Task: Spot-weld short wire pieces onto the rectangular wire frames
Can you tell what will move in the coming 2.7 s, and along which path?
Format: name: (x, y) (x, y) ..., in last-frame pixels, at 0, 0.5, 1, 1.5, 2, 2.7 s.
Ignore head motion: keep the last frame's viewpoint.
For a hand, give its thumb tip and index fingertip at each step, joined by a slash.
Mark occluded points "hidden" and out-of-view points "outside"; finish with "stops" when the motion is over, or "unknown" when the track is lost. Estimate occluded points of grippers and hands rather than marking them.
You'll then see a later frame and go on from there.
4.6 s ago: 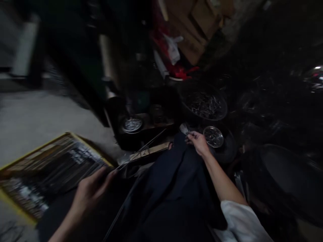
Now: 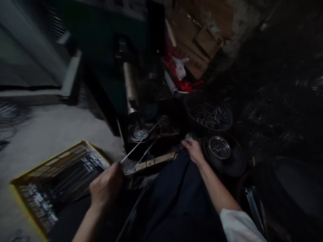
rectangular wire frame: (141, 149) (140, 143) (142, 134) (143, 130) (141, 130) (147, 125)
short wire piece: (184, 142) (137, 149) (137, 141) (139, 135) (138, 132) hidden
left hand: (118, 169)/(120, 170) (124, 160)/(126, 163) (125, 154)/(131, 154) (128, 149)/(132, 150) (128, 146)/(132, 147) (135, 137)/(137, 139)
right hand: (181, 141)/(181, 142) (136, 144)/(140, 146) (137, 139)/(140, 141) (138, 136)/(141, 137) (138, 134)/(140, 135) (145, 128)/(147, 132)

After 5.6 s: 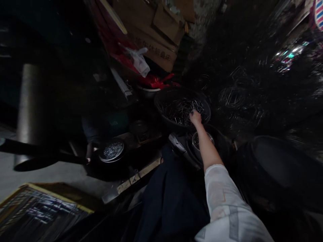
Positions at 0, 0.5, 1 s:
U-shaped wire piece: hidden (196, 111) (205, 140)
right hand: (190, 115)/(191, 112) (199, 111)/(199, 112) (207, 130)/(209, 134)

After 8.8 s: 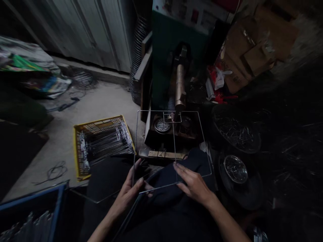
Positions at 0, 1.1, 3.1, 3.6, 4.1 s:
rectangular wire frame: (173, 148) (170, 104) hidden hidden (173, 154)
U-shaped wire piece: (172, 117) (170, 84) hidden hidden hidden
straight wire rod: (175, 148) (171, 106) hidden hidden hidden
left hand: (143, 177)/(139, 161) (149, 118)/(143, 109) unknown
right hand: (180, 183)/(173, 165) (176, 126)/(178, 114) (231, 171)/(233, 170) (233, 169)/(234, 170) (222, 151)/(220, 152)

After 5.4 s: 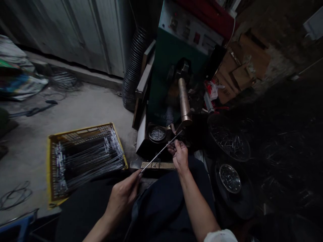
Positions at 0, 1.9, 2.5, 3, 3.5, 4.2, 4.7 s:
rectangular wire frame: (160, 155) hidden hidden (165, 149) (174, 143) (178, 134) (175, 136)
short wire piece: hidden hidden hidden (193, 159) (174, 148) (176, 140) (176, 136)
right hand: (176, 139)/(176, 142) (226, 174)/(226, 173) unknown

